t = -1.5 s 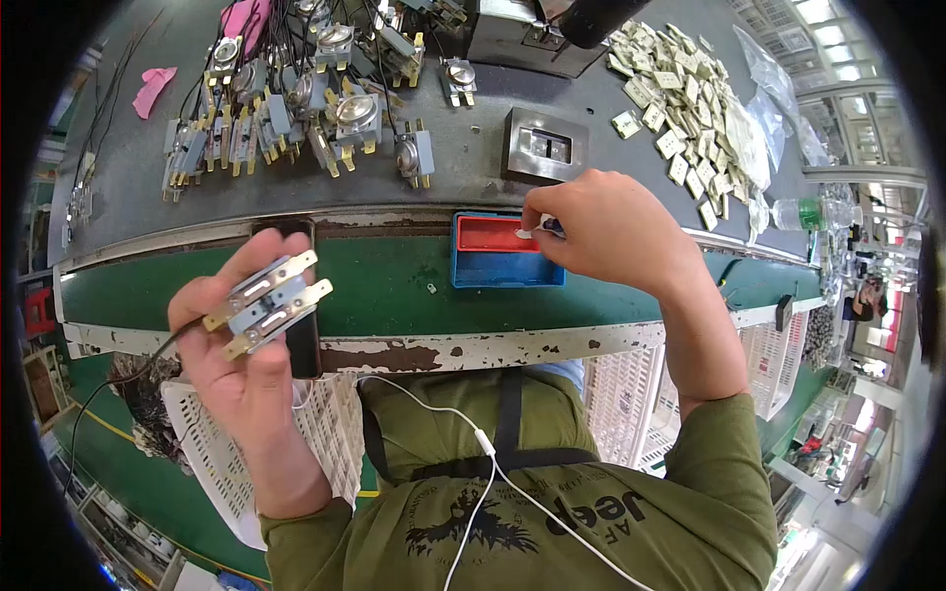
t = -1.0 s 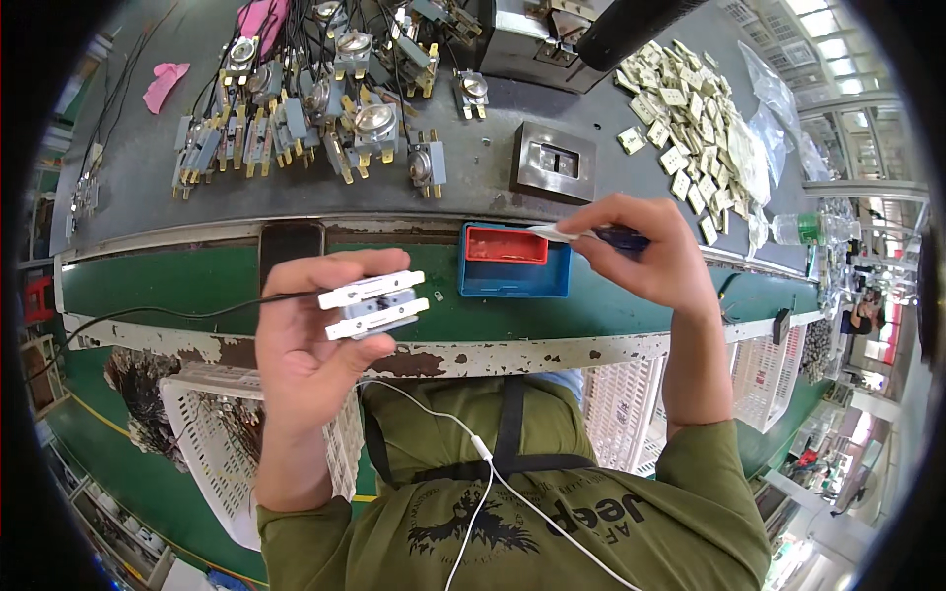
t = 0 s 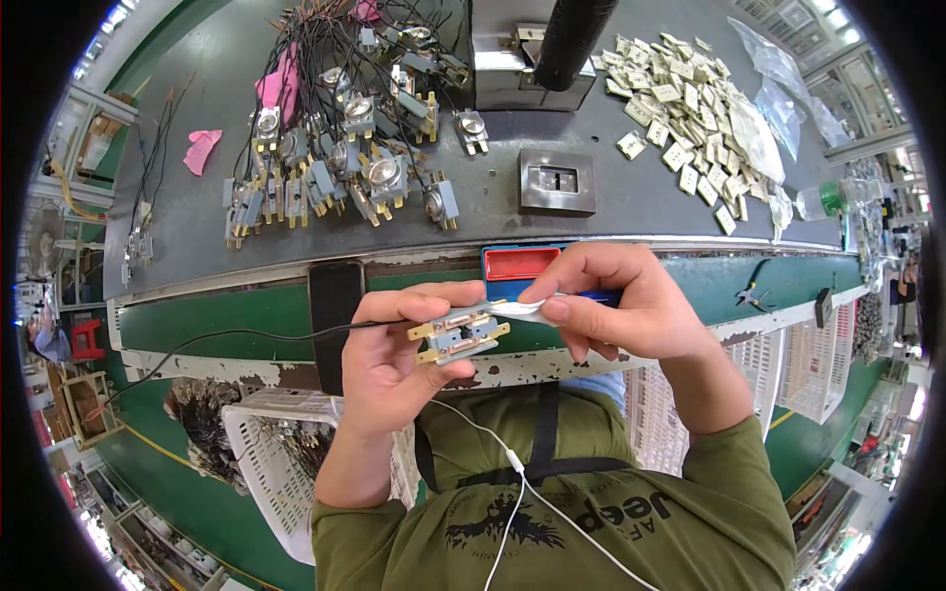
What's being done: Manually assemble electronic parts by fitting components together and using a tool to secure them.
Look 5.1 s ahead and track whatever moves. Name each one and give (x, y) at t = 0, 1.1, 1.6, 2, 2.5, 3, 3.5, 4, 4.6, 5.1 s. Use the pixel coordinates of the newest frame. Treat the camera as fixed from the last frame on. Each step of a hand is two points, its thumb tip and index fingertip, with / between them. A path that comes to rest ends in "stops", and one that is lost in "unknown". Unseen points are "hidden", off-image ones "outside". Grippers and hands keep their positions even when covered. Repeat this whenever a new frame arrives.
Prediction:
white wiping cloth: (522, 310) (519, 324) (517, 334) stops
left hand: (473, 382)/(431, 303) (471, 393)/(435, 315) (473, 380)/(438, 323) (472, 381)/(437, 325) (473, 386)/(443, 330) (471, 404)/(430, 323) (475, 401)/(430, 325) stops
right hand: (552, 310)/(535, 306) (543, 326)/(536, 327) (544, 321)/(535, 327) (544, 325)/(534, 328) (543, 327)/(535, 334) (547, 324)/(534, 331) stops

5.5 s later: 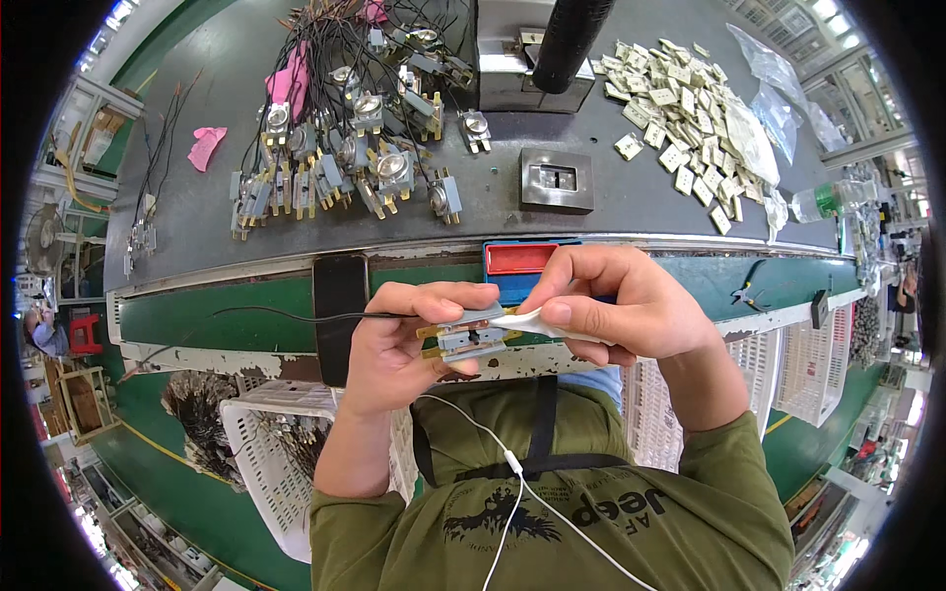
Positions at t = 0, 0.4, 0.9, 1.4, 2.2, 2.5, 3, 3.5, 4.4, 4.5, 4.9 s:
left hand: (479, 376)/(444, 314) (482, 385)/(441, 313) (481, 381)/(442, 307) (474, 375)/(433, 291) (481, 382)/(437, 304) stops
right hand: (550, 306)/(537, 317) (547, 306)/(534, 317) (549, 308)/(539, 312) (565, 322)/(558, 324) (550, 327)/(535, 328) (549, 325)/(534, 329) (553, 320)/(538, 324) (547, 322)/(538, 328) stops

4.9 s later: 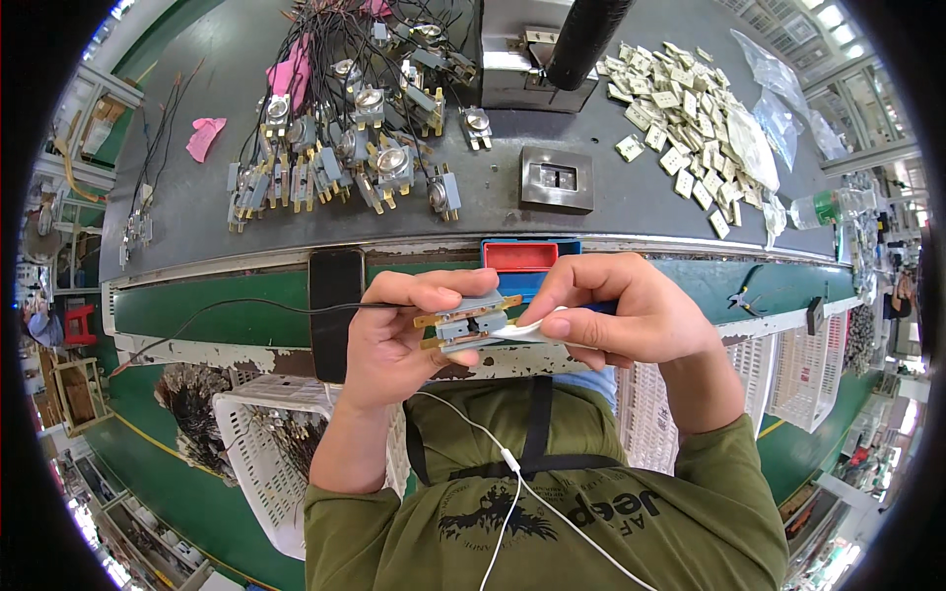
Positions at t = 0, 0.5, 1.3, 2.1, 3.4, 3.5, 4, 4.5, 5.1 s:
grey thermostat switch with black wire: (470, 322) (474, 321) (162, 409) hidden hidden hidden hidden hidden hidden
white wiping cloth: (522, 332) (525, 331) (628, 217) (580, 237) (501, 237) (521, 243) (547, 214) (538, 236) (568, 178)
blue-handled screwdriver: (599, 309) (601, 310) hidden hidden (633, 218) (587, 206) (619, 184) (616, 202) (695, 174)
left hand: (479, 383)/(439, 302) (483, 378)/(443, 297) (166, 417)/(160, 412) (220, 393)/(215, 391) (481, 198)/(486, 189) (488, 207)/(497, 197) (480, 189)/(471, 186) (513, 207)/(519, 170) (490, 110)/(497, 132)
right hand: (549, 327)/(533, 327) (551, 328)/(535, 328) (644, 213)/(627, 214) (595, 257)/(592, 216) (608, 218)/(594, 187) (561, 206)/(538, 171) (570, 178)/(568, 191) (567, 235)/(567, 194) (639, 177)/(645, 167)

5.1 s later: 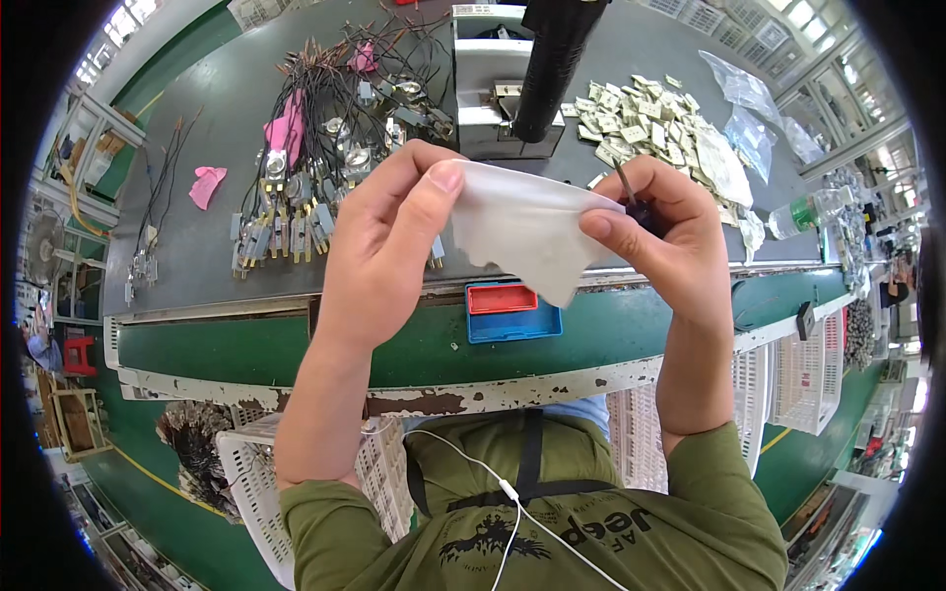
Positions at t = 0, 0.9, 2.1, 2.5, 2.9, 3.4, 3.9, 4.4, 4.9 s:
white wiping cloth: (525, 229) (446, 218) (419, 230) (426, 225) (467, 245) (490, 256) (538, 274) (506, 201) (507, 284)
blue-handled screwdriver: (640, 211) (548, 232) (447, 299) (445, 291) (473, 294) (504, 297) (512, 284) (523, 266) (557, 282)
left hand: (454, 177)/(463, 193) (445, 188)/(425, 186) (423, 170)/(404, 171) (429, 173)/(409, 172) (452, 307)/(462, 267) (475, 243)/(475, 223) (508, 281)/(512, 266) (501, 283)/(505, 235) (478, 286)/(474, 262)
right hand: (587, 221)/(596, 210) (516, 257)/(505, 229) (446, 316)/(405, 293) (443, 304)/(408, 282) (458, 303)/(442, 271) (483, 292)/(469, 256) (523, 299)/(485, 208) (525, 203)/(501, 188) (505, 296)/(499, 276)

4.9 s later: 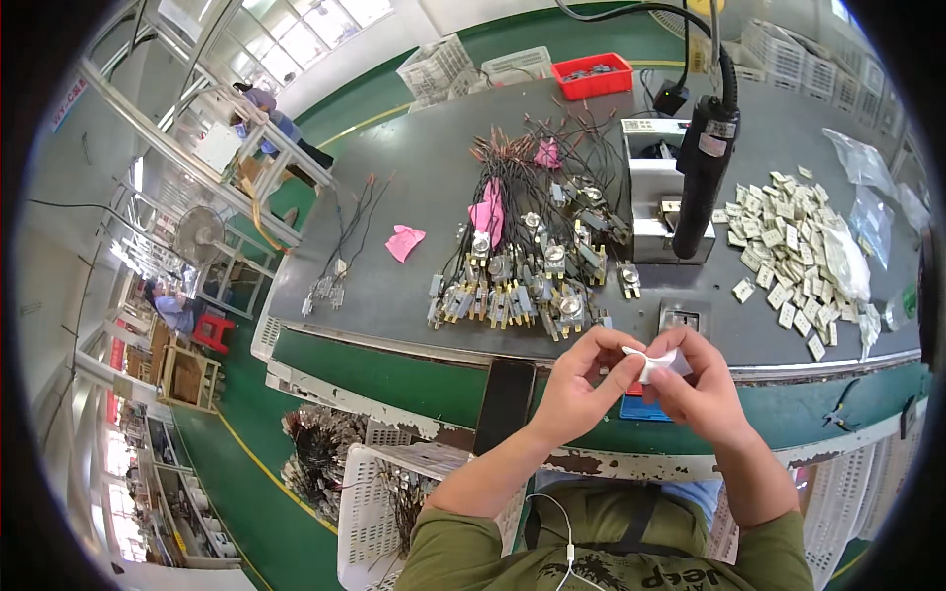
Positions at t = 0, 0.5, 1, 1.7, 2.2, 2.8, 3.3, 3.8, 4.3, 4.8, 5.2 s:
grey thermostat switch with black wire: (554, 260) (554, 260) (536, 234) (548, 418) (560, 388) (564, 387) (600, 402) (603, 412) stops
white wiping cloth: (656, 363) (672, 361) (670, 359) (666, 359) (674, 384) (670, 369) (637, 397) (638, 412) stops
blue-handled screwdriver: (692, 366) (710, 378) (705, 373) (698, 376) (693, 377) (710, 361) (686, 392) (683, 402) stops
left hand: (636, 362)/(635, 344) (539, 270)/(515, 252) (547, 236)/(533, 222) (554, 458)/(490, 352) (555, 414)/(528, 362) (571, 423)/(552, 372) (606, 436)/(596, 388) (604, 453)/(597, 398) stops
right hand: (654, 372)/(651, 357) (688, 369)/(684, 362) (685, 364)/(679, 359) (680, 364)/(673, 359) (685, 381)/(688, 377) (688, 372)/(687, 364) (655, 406)/(652, 393) (652, 418)/(648, 405) stops

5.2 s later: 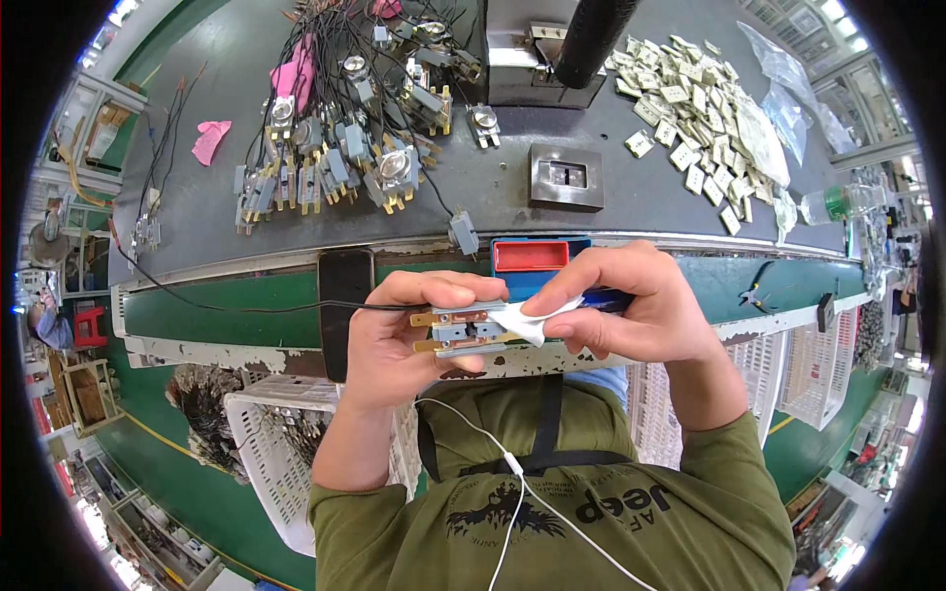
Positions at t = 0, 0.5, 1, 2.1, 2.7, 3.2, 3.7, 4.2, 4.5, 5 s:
white wiping cloth: (525, 321) (527, 317) (532, 315) (523, 339) (528, 335) (525, 338) (527, 337) (526, 335) (526, 334) (529, 346)
blue-handled screwdriver: (599, 300) (603, 299) (608, 295) (598, 316) (604, 310) (598, 314) (600, 315) (598, 313) (597, 312) (593, 321)
right hand: (551, 328)/(543, 309) (554, 322)/(543, 305) (559, 324)/(547, 307) (552, 344)/(541, 326) (557, 343)/(543, 328) (554, 344)/(543, 327) (552, 351)/(543, 326) unknown

